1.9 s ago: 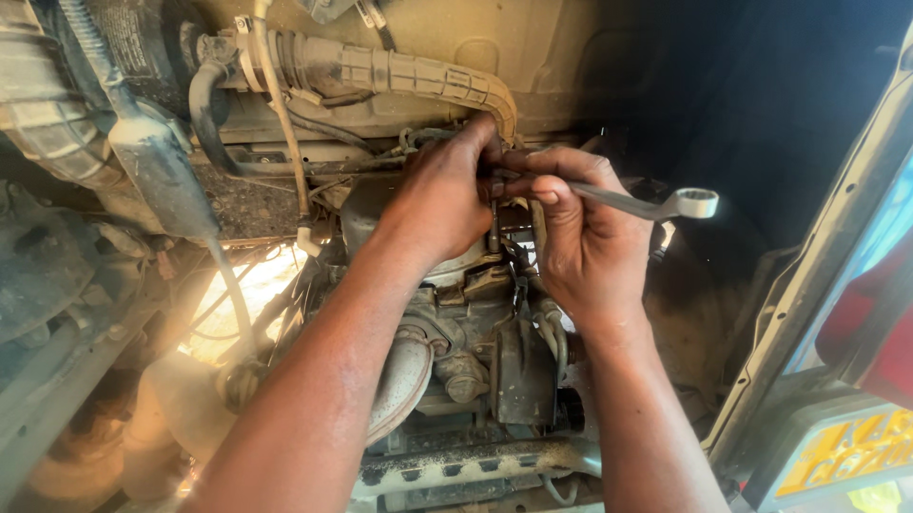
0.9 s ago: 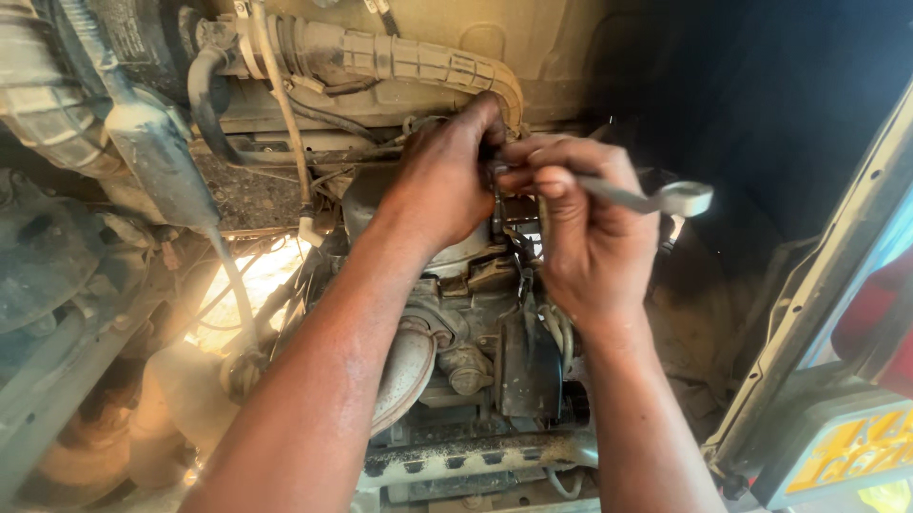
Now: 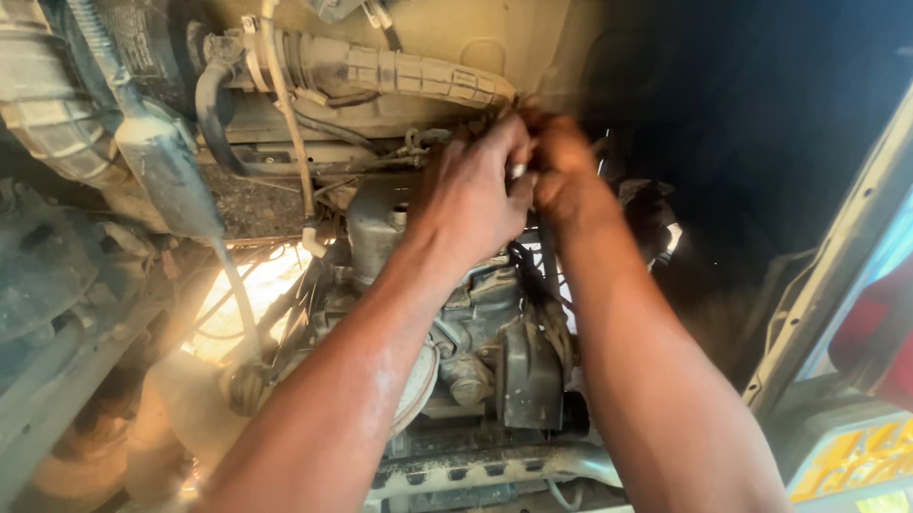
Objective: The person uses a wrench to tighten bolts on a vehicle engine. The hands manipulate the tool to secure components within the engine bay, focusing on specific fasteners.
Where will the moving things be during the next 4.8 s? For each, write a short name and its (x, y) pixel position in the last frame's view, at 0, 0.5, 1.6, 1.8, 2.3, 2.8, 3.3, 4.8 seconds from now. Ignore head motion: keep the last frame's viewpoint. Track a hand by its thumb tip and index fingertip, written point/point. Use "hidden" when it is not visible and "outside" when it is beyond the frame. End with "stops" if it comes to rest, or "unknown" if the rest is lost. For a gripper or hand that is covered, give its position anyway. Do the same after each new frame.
silver ring wrench: (583, 201) (629, 179) (670, 141) (601, 189) (627, 178) (564, 135) (622, 125) (565, 211)
left hand: (530, 180)/(522, 147) (502, 191)/(513, 135) (495, 195)/(505, 153) (500, 200)/(509, 153) (496, 199)/(505, 142) (511, 192)/(494, 132) (519, 191)/(514, 157) (526, 169)/(509, 145)
right hand: (544, 106)/(531, 106) (574, 163)/(581, 152) (622, 132)/(624, 131) (542, 168)/(548, 153) (565, 166)/(543, 160) (557, 118)/(544, 117) (612, 111)/(591, 114) (500, 219)/(506, 201)

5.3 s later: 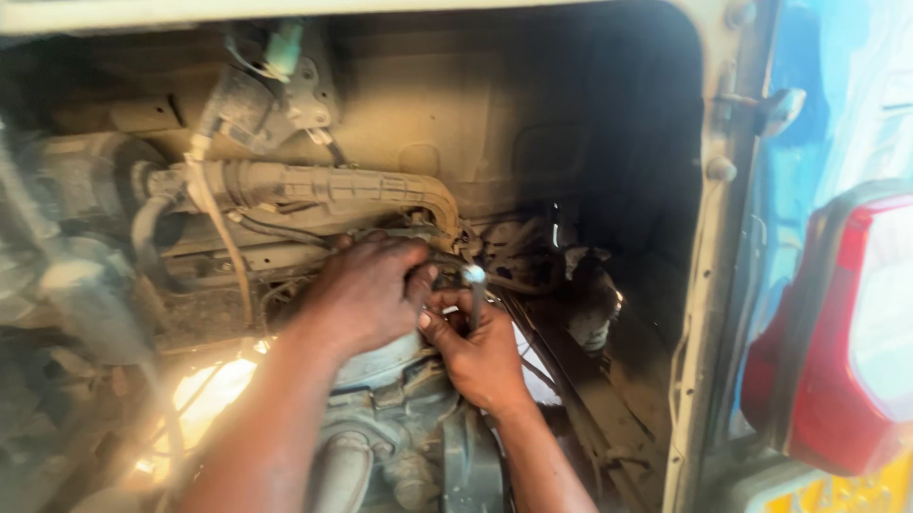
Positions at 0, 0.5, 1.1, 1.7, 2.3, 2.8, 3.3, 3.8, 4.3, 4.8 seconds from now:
left hand: (439, 266)/(422, 244) (446, 273)/(423, 274) (443, 278)/(418, 279) (443, 276)/(421, 252) (439, 274)/(419, 248) (437, 276)/(418, 269) (438, 269)/(412, 282) (430, 273)/(416, 259) (431, 271)/(420, 259) (439, 267)/(424, 238)

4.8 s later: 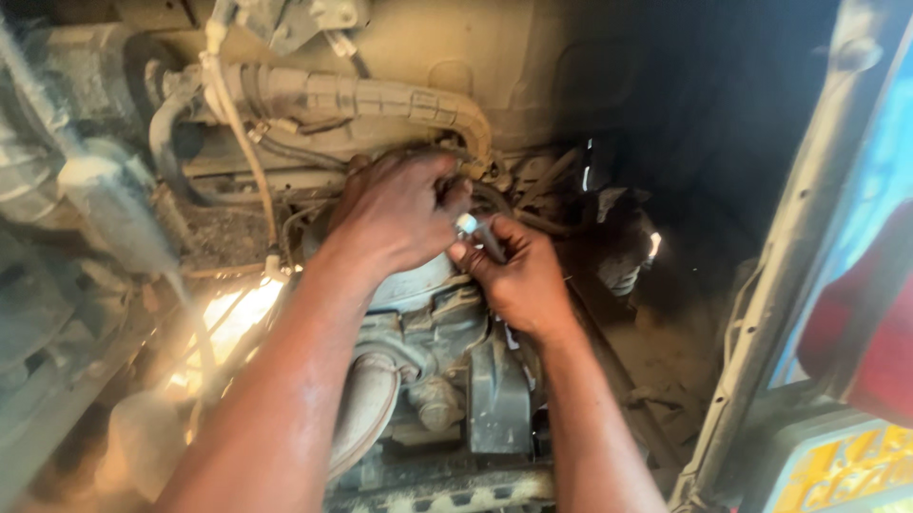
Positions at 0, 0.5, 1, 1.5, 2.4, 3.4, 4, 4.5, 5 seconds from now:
silver ring wrench: (492, 247) (485, 249) (493, 243) (506, 235) (497, 240) (490, 252) (492, 250) (509, 245) (586, 213)
long metal bolt: hidden hidden (464, 225) (462, 223) (458, 217) (465, 218) (459, 219) (458, 176) hidden
left hand: (470, 188)/(452, 157) (477, 200)/(435, 195) (482, 196)/(442, 200) (477, 192)/(449, 176) (457, 196)/(448, 170) (491, 196)/(457, 181) (483, 200)/(471, 185) (461, 165)/(455, 143) (441, 190)/(448, 176)
right hand: (450, 250)/(461, 242) (452, 251)/(463, 242) (449, 258)/(465, 252) (455, 249)/(461, 236) (451, 250)/(461, 234) (447, 268)/(461, 242) (448, 271)/(465, 266) (476, 247)/(483, 234) (537, 207)/(540, 231)

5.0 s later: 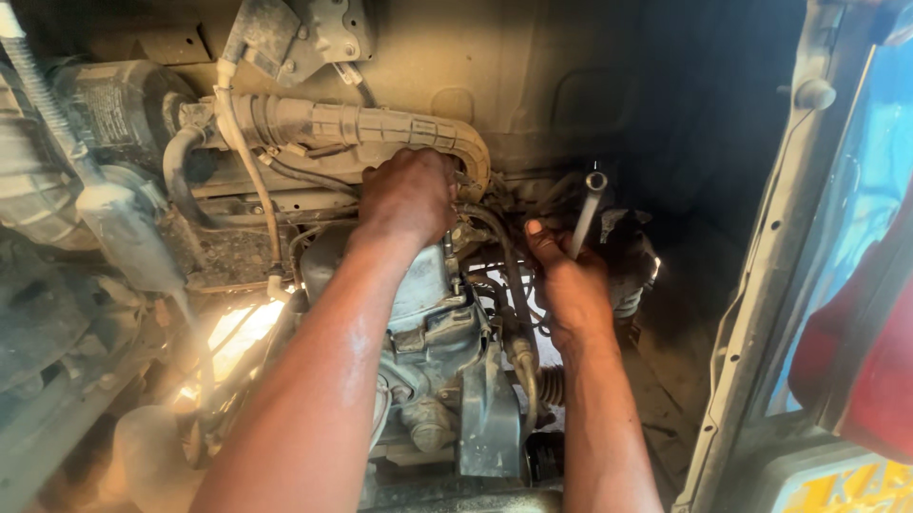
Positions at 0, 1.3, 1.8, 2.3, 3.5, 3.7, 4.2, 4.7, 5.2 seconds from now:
silver ring wrench: (581, 232) (581, 230) (603, 229) (547, 192) (538, 150) (537, 145) (498, 231) (524, 157) (528, 174)
left hand: (440, 211)/(447, 196) (447, 204)/(462, 199) (436, 197)/(445, 200) (438, 193)/(444, 177) (450, 156)/(453, 152) (449, 169)/(450, 161) (439, 187)/(454, 167) (445, 186)/(457, 164) (436, 187)/(440, 165)
right hand: (533, 226)/(536, 250) (587, 211)/(556, 215) (630, 200)/(594, 194) (540, 169)/(516, 174) (501, 144)/(497, 144) (539, 134)/(521, 143) (466, 213)/(464, 205) (534, 146)/(512, 151) (506, 166)/(507, 163)

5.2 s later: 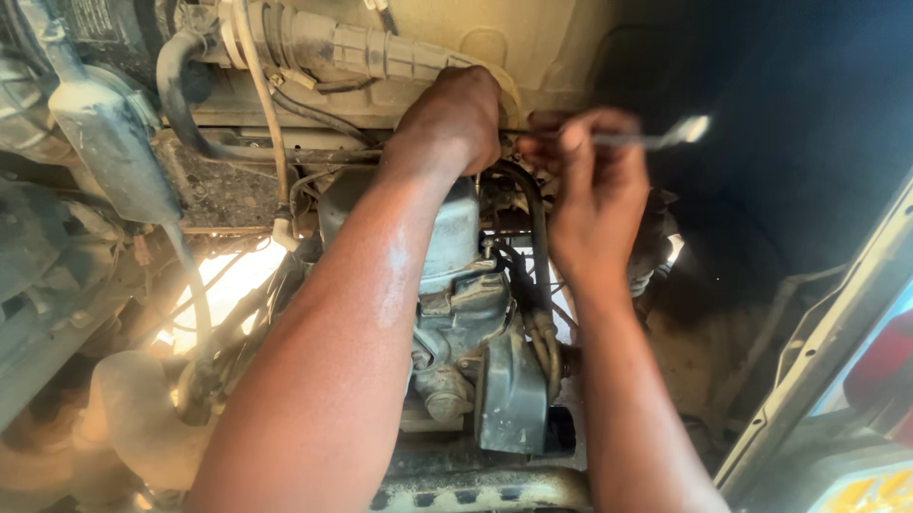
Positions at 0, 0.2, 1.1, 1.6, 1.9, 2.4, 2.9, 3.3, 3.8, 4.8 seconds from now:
silver ring wrench: (599, 138) (577, 159) (524, 189) (556, 180) (575, 185) (547, 116) (593, 168) (561, 196) (577, 174) (604, 138)
left hand: (475, 146)/(481, 123) (475, 148)/(488, 121) (468, 150)/(483, 131) (466, 146)/(481, 116) (470, 149)/(492, 123) (479, 142)/(490, 118) (477, 155)/(503, 120) (470, 148)/(493, 125) (482, 147)/(490, 121) (484, 149)/(493, 134)
right hand: (576, 126)/(573, 123) (542, 148)/(536, 139) (503, 168)/(503, 156) (522, 158)/(514, 149) (551, 164)/(543, 158) (569, 101)/(552, 100) (581, 146)/(558, 149) (524, 172)/(514, 164) (537, 108)/(524, 117) (617, 125)/(600, 130)

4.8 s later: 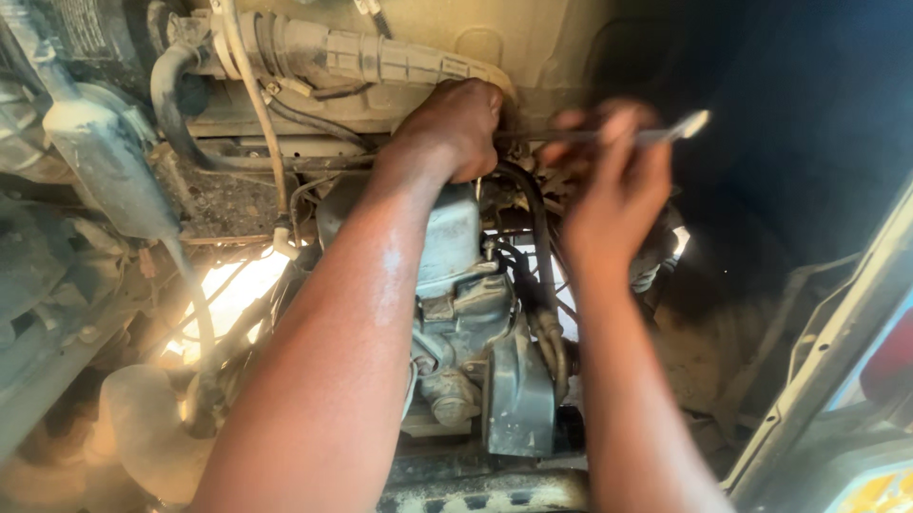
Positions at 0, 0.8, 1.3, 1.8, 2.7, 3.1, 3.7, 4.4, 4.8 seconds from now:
silver ring wrench: (599, 135) (576, 171) (601, 129) (619, 176) (642, 234) (567, 265) (585, 264) (611, 263) (557, 436)
long metal bolt: (479, 187) (479, 186) (479, 185) (503, 213) hidden hidden hidden hidden hidden
left hand: (479, 150)/(488, 134) (467, 151)/(490, 117) (477, 152)/(492, 128) (515, 191)/(511, 170) (498, 198)/(500, 191) (516, 258)/(516, 248) (525, 267)/(523, 257) outside unknown
right hand: (612, 122)/(596, 127) (547, 156)/(547, 144) (610, 121)/(598, 118) (562, 112)/(554, 114) (614, 257)/(608, 248) (556, 301)/(542, 303) (543, 296)/(529, 296) (625, 268)/(603, 282) (580, 349)/(563, 369)

